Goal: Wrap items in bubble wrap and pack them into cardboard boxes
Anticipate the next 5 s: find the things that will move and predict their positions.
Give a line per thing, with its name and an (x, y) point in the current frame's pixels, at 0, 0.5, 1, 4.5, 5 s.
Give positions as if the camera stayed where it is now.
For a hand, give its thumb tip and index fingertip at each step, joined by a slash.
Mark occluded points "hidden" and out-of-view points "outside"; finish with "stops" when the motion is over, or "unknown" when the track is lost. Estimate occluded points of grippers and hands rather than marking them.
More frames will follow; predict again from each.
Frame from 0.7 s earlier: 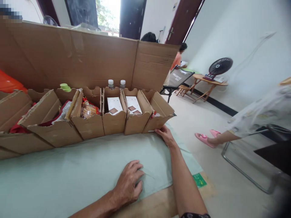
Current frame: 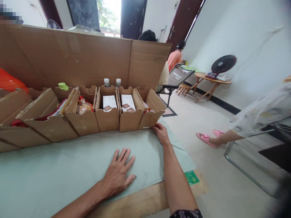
left hand: (132, 175)/(135, 157) (140, 210)/(145, 190) (140, 195)/(143, 191) outside outside
right hand: (152, 123)/(151, 123) (156, 122)/(155, 121) (141, 119)/(143, 109) unknown

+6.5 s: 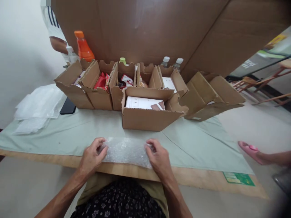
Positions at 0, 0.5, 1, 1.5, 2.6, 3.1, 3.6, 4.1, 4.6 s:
bubble wrap sheet: (126, 151) (132, 149) (140, 150) (138, 162) (138, 150) (138, 151) (138, 149) (135, 150) (135, 167)
left hand: (106, 145)/(105, 142) (124, 149)/(129, 143) (119, 144)/(122, 138) (119, 144)/(121, 142) (130, 163)/(135, 152) (131, 167)/(137, 162) (133, 157)/(134, 150) (130, 150)/(131, 144) (134, 163)/(131, 146)
right hand: (145, 145)/(143, 142) (141, 149)/(138, 141) (167, 147)/(164, 141) (159, 164)/(157, 155) (152, 182)/(146, 173) (146, 165)/(140, 163) (146, 163)/(141, 158) (144, 158)/(140, 152) (145, 173)/(144, 157)

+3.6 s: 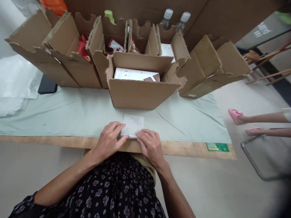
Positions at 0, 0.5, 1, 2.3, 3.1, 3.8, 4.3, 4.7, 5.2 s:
open cardboard box holding a white carton: (141, 84) (141, 84) (141, 84) (141, 84) (162, 110) (199, 116) (212, 100) (207, 90) (204, 68)
bubble wrap sheet: (133, 127) (130, 127) (129, 142) (200, 128) (200, 128) (200, 128) (200, 128) (200, 128) hidden
left hand: (126, 133)/(127, 127) (123, 127)/(124, 122) (127, 139)/(124, 123) (116, 106)/(103, 89) (133, 123)/(128, 106) (170, 136)/(166, 112) (176, 130)/(180, 107) (172, 123)/(181, 104) (168, 123)/(174, 107)
right hand: (139, 138)/(134, 134) (137, 134)/(134, 129) (138, 147)/(137, 133) (167, 97)/(170, 86) (175, 131)/(180, 123) (191, 141)/(197, 128) unknown

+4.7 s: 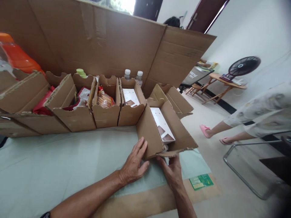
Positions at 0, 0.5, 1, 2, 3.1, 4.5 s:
open cardboard box holding a white carton: (161, 131) (155, 111) (155, 111) (162, 168) (92, 131) (92, 131)
left hand: (146, 162)/(147, 142) (143, 163)/(145, 143) (143, 163)/(147, 145) (117, 186)/(110, 155) (72, 156)/(62, 138) (77, 158)/(69, 142)
right hand: (158, 154)/(165, 144) (152, 138)/(153, 134) (150, 135)/(149, 128) outside/(221, 199) (114, 160)/(119, 142) (96, 124)/(107, 121)

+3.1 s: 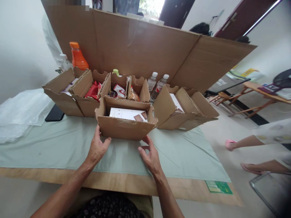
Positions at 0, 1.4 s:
right hand: (140, 147)/(144, 134) (135, 114)/(140, 115)

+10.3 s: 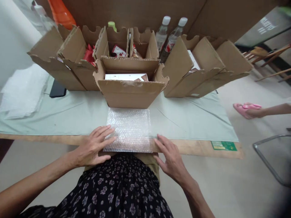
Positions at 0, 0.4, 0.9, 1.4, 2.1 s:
bubble wrap sheet: (129, 130) (129, 131) (131, 127) stops
left hand: (110, 149)/(118, 137) (109, 148)/(119, 140) (112, 130)/(111, 132) (115, 122)/(112, 125) (117, 121)/(115, 118)
right hand: (156, 151)/(152, 138) (150, 149)/(146, 149) (151, 139)/(152, 129) (151, 131)/(153, 123) (149, 124)/(148, 124)

